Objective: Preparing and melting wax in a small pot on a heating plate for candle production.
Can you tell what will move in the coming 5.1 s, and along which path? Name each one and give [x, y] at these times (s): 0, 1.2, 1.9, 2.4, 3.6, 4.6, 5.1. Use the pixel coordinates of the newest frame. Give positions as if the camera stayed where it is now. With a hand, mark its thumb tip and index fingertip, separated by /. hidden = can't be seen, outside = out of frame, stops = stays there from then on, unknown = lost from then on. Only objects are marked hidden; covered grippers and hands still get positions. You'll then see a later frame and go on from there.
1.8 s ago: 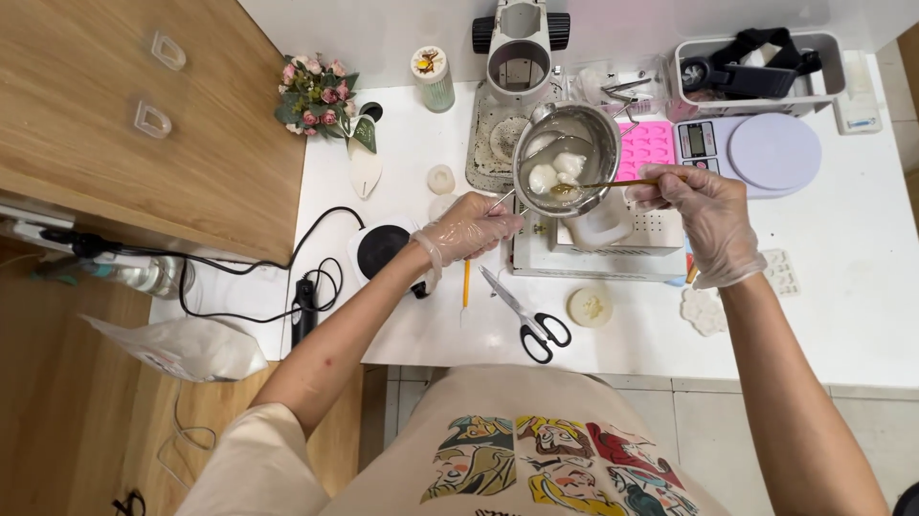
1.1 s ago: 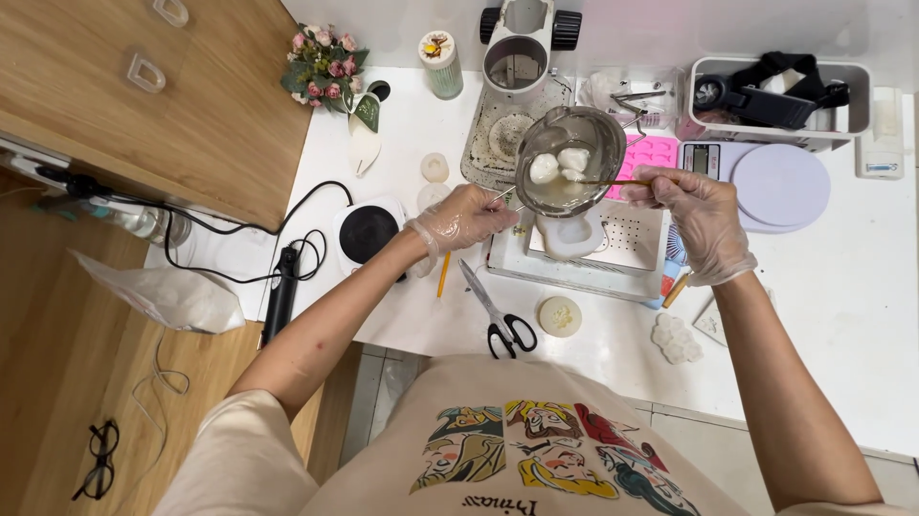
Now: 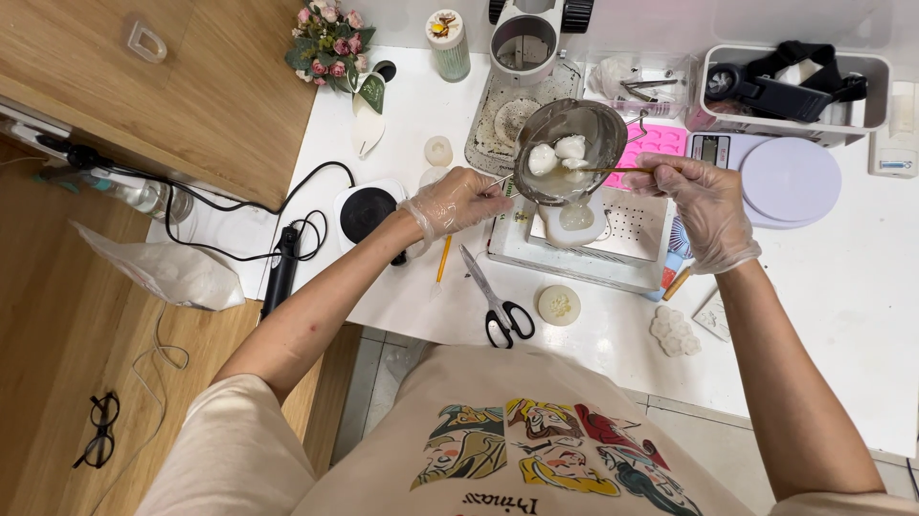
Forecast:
small steel melting pot: [570, 152] [581, 149] [583, 148] [584, 144] [593, 138] stops
long gold spoon: [620, 169] [620, 167] [616, 172] [614, 171] [625, 165] [658, 168] [675, 203]
left hand: [508, 209]/[504, 210] [512, 202]/[504, 199] [513, 199]/[504, 196] [510, 193]/[494, 190] stops
right hand: [657, 168]/[645, 162] [666, 166]/[651, 159] [668, 175]/[654, 165] [666, 173]/[654, 163] [680, 169]/[669, 159] [738, 179]/[714, 169] [755, 205]/[733, 203]

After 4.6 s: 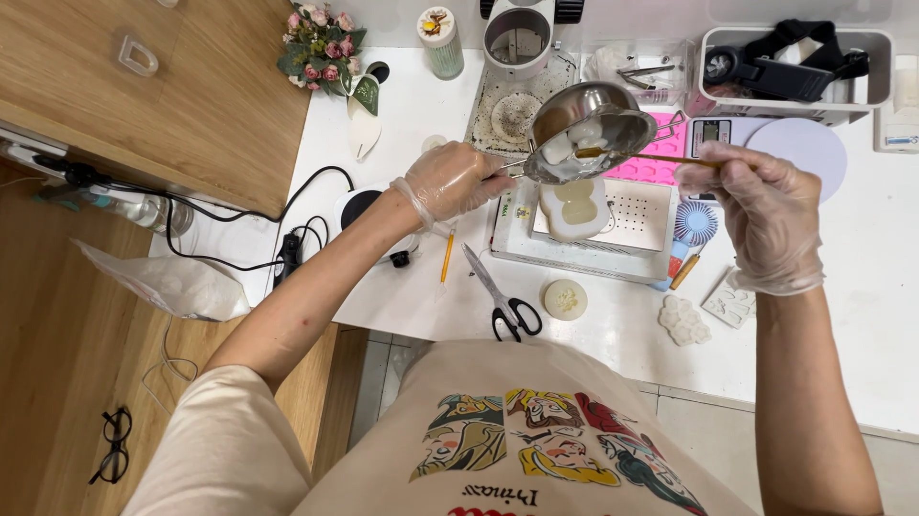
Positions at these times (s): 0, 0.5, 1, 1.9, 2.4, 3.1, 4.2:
small steel melting pot: [589, 132] [593, 129] [602, 124] [597, 139] [591, 139] [559, 141] [458, 152]
long gold spoon: [653, 158] [673, 193] [653, 191] [643, 190] [639, 193] [653, 185] [529, 157]
left hand: [511, 185]/[489, 184] [509, 186]/[487, 184] [511, 184]/[494, 180] [517, 196]/[502, 191] [514, 197]/[500, 193] [511, 207]/[501, 221] [442, 225]/[437, 249]
right hand: [734, 165]/[710, 157] [754, 191]/[732, 190] [718, 183]/[699, 182] [700, 186]/[681, 185] [703, 191]/[682, 186] [728, 184]/[706, 180] [572, 172]/[565, 156]

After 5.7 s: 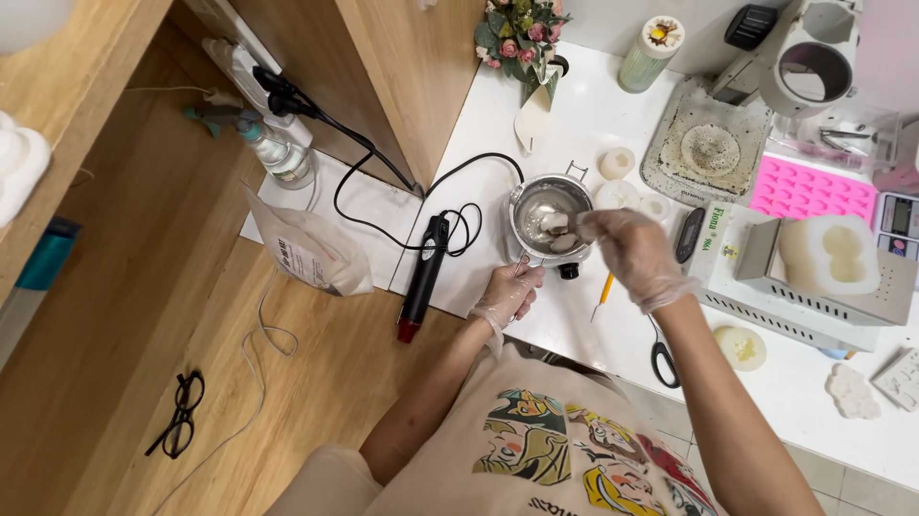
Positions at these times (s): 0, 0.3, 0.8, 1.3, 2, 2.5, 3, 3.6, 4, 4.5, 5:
long gold spoon: [572, 226] [571, 227] [576, 216] [575, 211] [618, 202] [639, 210] [640, 210] [642, 211] [641, 212] [630, 194] [590, 210]
right hand: [592, 230]/[584, 222] [584, 231]/[579, 226] [578, 187]/[592, 199] [575, 169]/[589, 175] [650, 180]/[632, 192] [662, 194]/[649, 203] [663, 194]/[650, 204] [666, 195]/[652, 208] [665, 193]/[651, 208] [654, 181]/[641, 190] [623, 225]/[602, 192]

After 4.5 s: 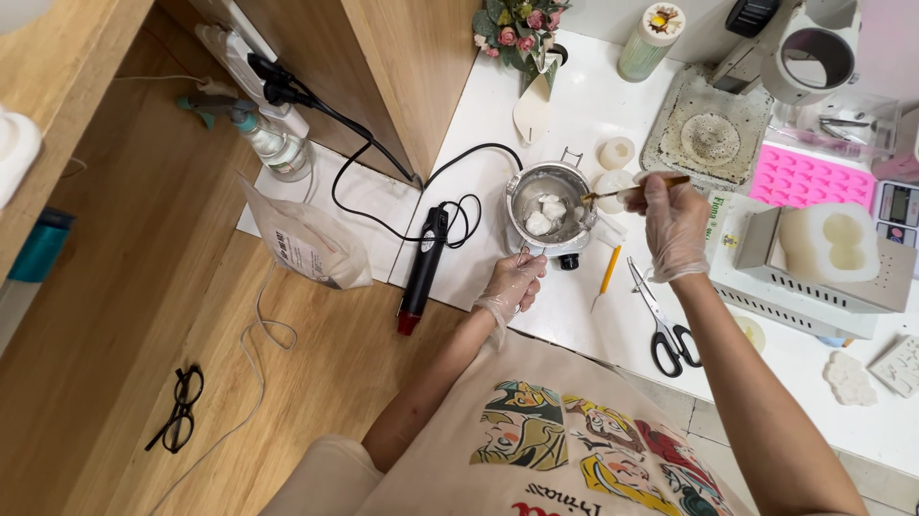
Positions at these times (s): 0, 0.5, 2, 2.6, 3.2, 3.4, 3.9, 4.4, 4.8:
long gold spoon: [629, 189] [589, 205] [589, 211] [589, 211] [589, 211] [587, 207] [577, 218] stops
left hand: [545, 259]/[538, 273] [542, 258]/[540, 271] [479, 269]/[480, 272] [498, 268]/[492, 271] [524, 285]/[499, 276] [527, 280]/[528, 285] [532, 283]/[523, 277] [520, 278]/[507, 247] [521, 278]/[511, 245]
right hand: [653, 176]/[640, 184] [621, 220]/[600, 187] [698, 150]/[666, 166] [605, 183]/[595, 177] [629, 183]/[664, 162] [604, 183]/[616, 175] [582, 206]/[573, 198] stops

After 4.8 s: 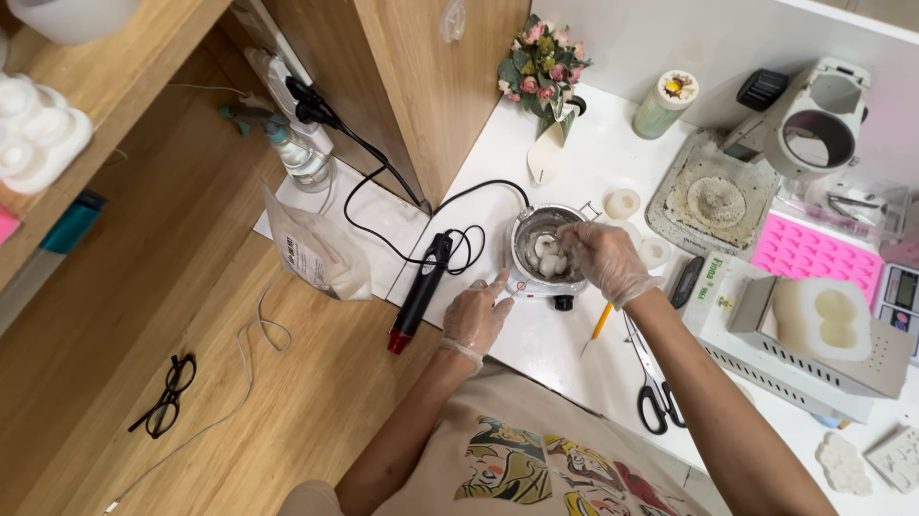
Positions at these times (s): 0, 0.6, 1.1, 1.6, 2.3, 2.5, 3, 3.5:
long gold spoon: [566, 251] [612, 236] [594, 251] [580, 259] [589, 257] [591, 251] [584, 245] [583, 238]
right hand: [571, 238]/[564, 235] [642, 227]/[633, 228] [611, 241]/[611, 238] [596, 253]/[591, 246] [617, 260]/[608, 249] [623, 255]/[612, 245] [609, 241]/[605, 239] [607, 225]/[609, 226]

